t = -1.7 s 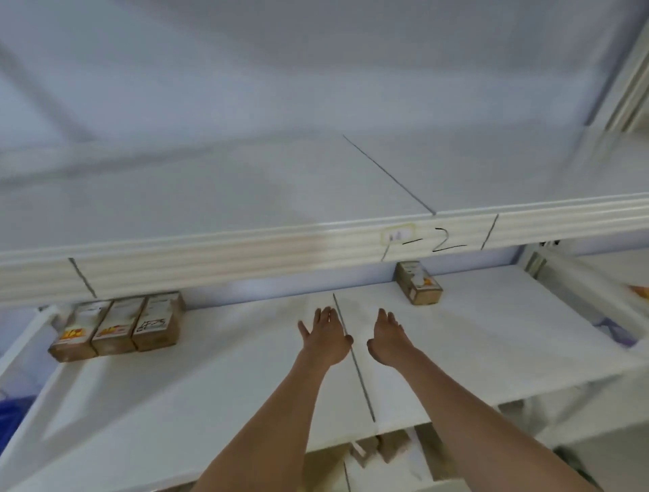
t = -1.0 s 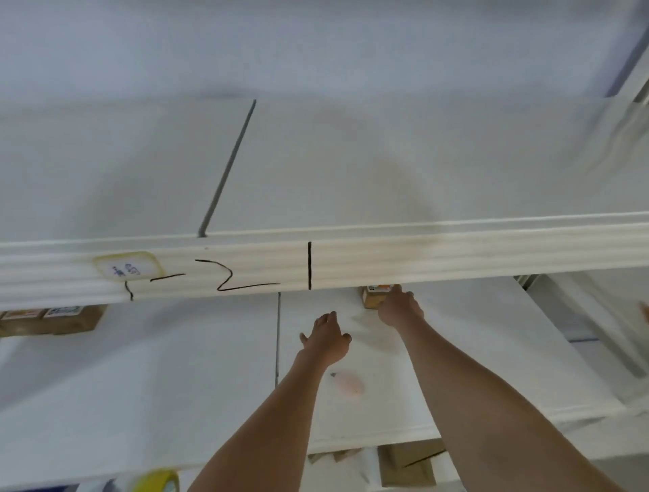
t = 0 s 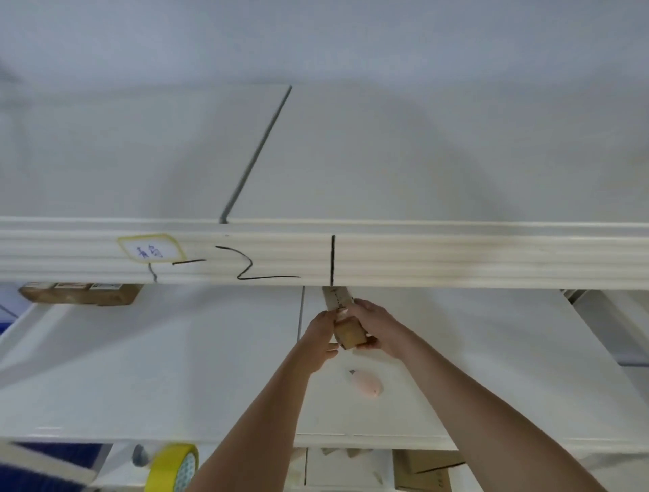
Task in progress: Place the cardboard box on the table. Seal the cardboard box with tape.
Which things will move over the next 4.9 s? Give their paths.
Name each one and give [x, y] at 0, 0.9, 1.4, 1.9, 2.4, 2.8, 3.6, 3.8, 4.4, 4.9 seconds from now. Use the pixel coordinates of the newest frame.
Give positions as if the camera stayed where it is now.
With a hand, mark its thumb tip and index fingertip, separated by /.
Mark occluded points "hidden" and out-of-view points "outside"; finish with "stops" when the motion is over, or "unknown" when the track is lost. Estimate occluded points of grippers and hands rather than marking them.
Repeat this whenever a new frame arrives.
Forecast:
small taped cardboard box: [345, 320] [283, 365] [290, 383] [275, 386] [282, 385] stops
small pink box cutter: [366, 382] [366, 382] [366, 382] [366, 382] hidden hidden [204, 415] [198, 418] [198, 414] [184, 430]
yellow tape roll: [173, 471] [173, 471] [173, 471] [173, 471] [173, 471] [173, 471] [164, 490] [164, 491] outside outside
left hand: [340, 311]/[343, 317] [274, 344]/[272, 349] [275, 378]/[267, 365] [224, 360]/[229, 361] [132, 427]/[136, 443] [161, 450]/[161, 463] [173, 451]/[160, 460] [172, 449]/[165, 456] [156, 467]/[169, 466] [165, 489]/outside
right hand: [344, 305]/[345, 304] [284, 353]/[284, 364] [291, 372]/[304, 387] [277, 360]/[285, 337] [353, 385]/[362, 377] [357, 358]/[371, 358] [202, 419]/[193, 421] [195, 420]/[188, 425] [190, 413]/[185, 418] [176, 432]/[175, 434]

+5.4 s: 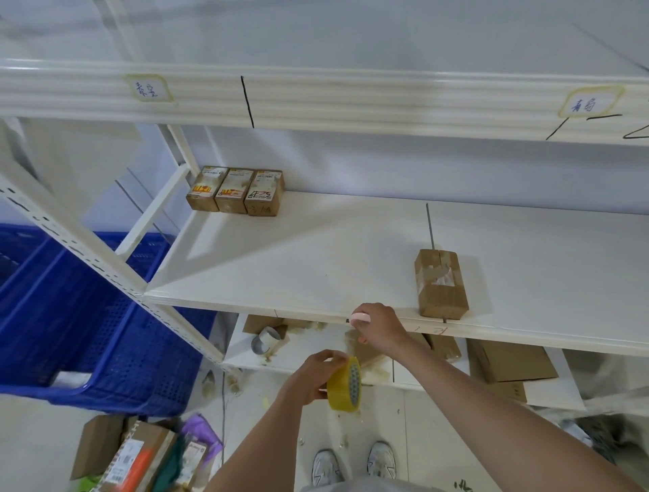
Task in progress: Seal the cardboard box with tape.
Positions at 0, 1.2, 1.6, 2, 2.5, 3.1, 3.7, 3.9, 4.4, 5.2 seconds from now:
small pink box cutter: [360, 319] [345, 346] [342, 347] [361, 352] [373, 331] [437, 266] [502, 270] [502, 280] [495, 284] [490, 295]
yellow tape roll: [345, 384] [343, 388] [343, 389] [331, 400] [329, 389] [377, 340] [418, 272] [422, 266] [417, 266] [340, 278]
left hand: [346, 357]/[346, 357] [349, 351]/[341, 353] [351, 354]/[338, 355] [347, 371]/[332, 371] [328, 353]/[330, 358] [374, 305]/[379, 309] [414, 239]/[415, 242] [418, 233]/[418, 235] [402, 235]/[413, 238] [339, 244]/[348, 248]
right hand: [357, 320]/[353, 324] [345, 347]/[348, 354] [344, 346]/[351, 357] [371, 350]/[370, 359] [370, 335]/[364, 340] [432, 266]/[428, 263] [497, 269]/[501, 288] [496, 278]/[501, 294] [492, 278]/[503, 286] [352, 248]/[350, 251]

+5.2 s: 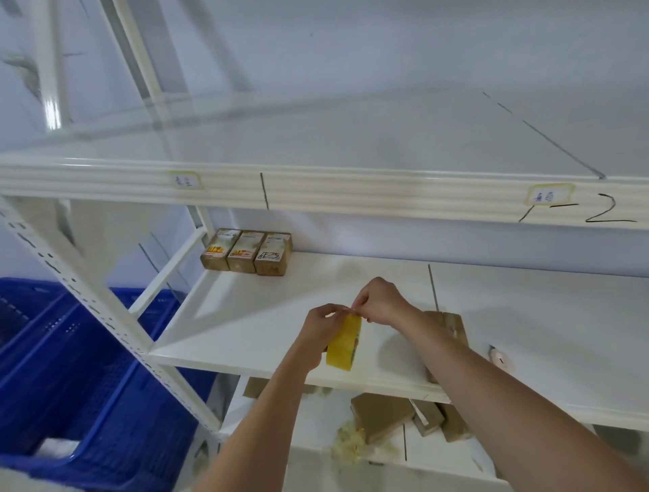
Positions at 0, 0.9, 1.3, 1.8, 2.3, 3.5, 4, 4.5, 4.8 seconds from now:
yellow tape roll: [344, 341] [300, 383] [306, 378] [300, 411] [300, 416] [305, 407] stops
left hand: [343, 306]/[351, 309] [312, 357]/[310, 350] [311, 368]/[312, 350] [310, 383]/[301, 372] [307, 385]/[293, 396] [308, 375]/[294, 386] [295, 372]/[286, 385] [337, 392]/[338, 394] [349, 388]/[348, 399]
right hand: [356, 310]/[354, 312] [317, 346]/[316, 347] [308, 348]/[309, 343] [309, 369]/[306, 363] [315, 375]/[312, 371] [321, 354]/[317, 352] [347, 338]/[347, 331] [360, 405]/[356, 402] [355, 401]/[351, 396]

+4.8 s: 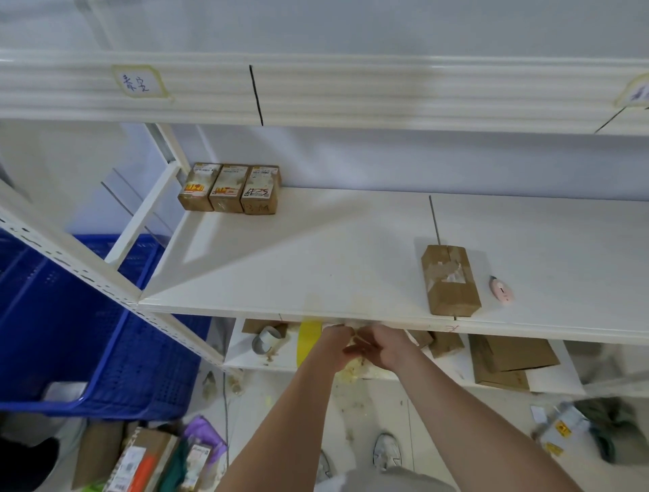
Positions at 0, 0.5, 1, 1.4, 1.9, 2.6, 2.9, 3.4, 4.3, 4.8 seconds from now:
left hand: [354, 326]/[352, 335] [353, 329]/[349, 323] [355, 328]/[355, 324] [358, 335]/[358, 334] [359, 340]/[359, 337] [333, 311]/[337, 319] [345, 273]/[351, 295] [371, 275]/[368, 275] [447, 257]/[438, 258] [436, 263]/[427, 266]
right hand: [358, 336]/[354, 331] [363, 334]/[359, 330] [357, 332]/[355, 329] [354, 333]/[354, 335] [363, 342]/[360, 339] [371, 322]/[366, 319] [369, 279]/[365, 277] [400, 276]/[394, 273] [492, 267]/[496, 270] [483, 267]/[479, 269]

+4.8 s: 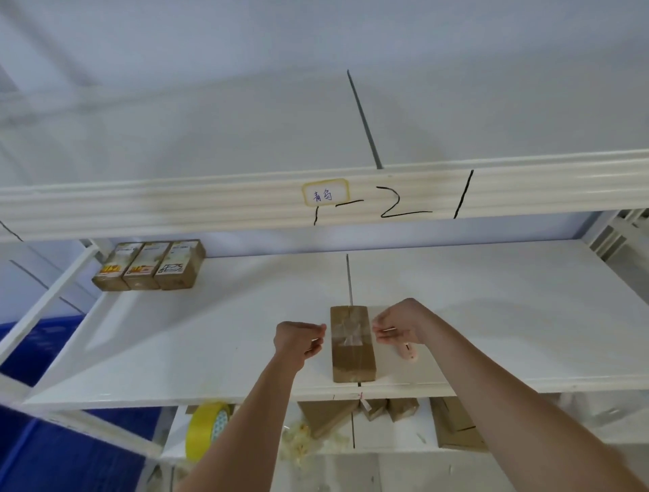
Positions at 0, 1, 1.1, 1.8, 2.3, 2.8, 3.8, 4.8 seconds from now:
left hand: [328, 327]/[321, 331] [328, 341]/[324, 338] [328, 341]/[325, 339] [335, 344]/[335, 349] [337, 340]/[329, 349] [324, 340]/[333, 343] [347, 331]/[333, 341] [346, 330]/[329, 339]
right hand: [374, 326]/[375, 328] [381, 336]/[381, 333] [380, 336]/[381, 333] [375, 341]/[376, 339] [373, 346]/[376, 342] [377, 336]/[375, 338] [376, 333]/[379, 329] [372, 330]/[374, 329]

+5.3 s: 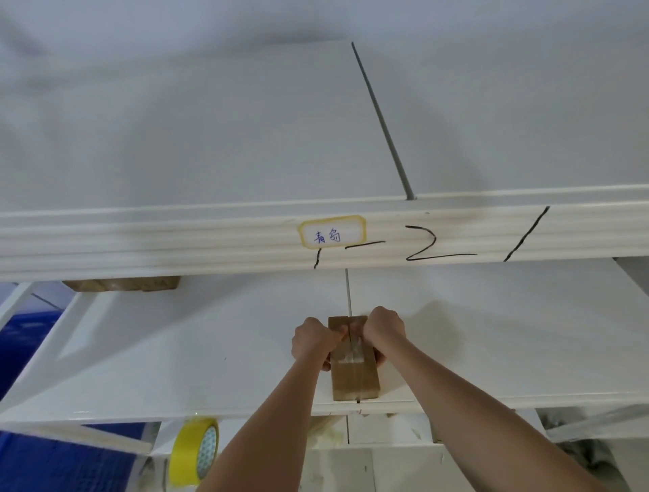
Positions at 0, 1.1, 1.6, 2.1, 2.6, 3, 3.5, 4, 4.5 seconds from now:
yellow tape roll: [194, 452] [194, 452] [191, 455] [188, 457] [190, 460] outside [146, 460] [182, 429] [228, 403]
left hand: [345, 329]/[326, 341] [341, 353]/[331, 367] [179, 379]/[187, 398] [183, 427]/[190, 435] [186, 430]/[182, 441] [171, 473]/[155, 474] [163, 422]/[155, 436] [196, 393]/[192, 403] [258, 371]/[242, 374]
right hand: [365, 333]/[370, 336] [370, 351]/[370, 349] [258, 378]/[260, 374] [194, 425]/[218, 427] [203, 424]/[213, 427] [165, 417]/[179, 417] [185, 426]/[179, 437] [225, 416]/[223, 416] [317, 361]/[301, 348]

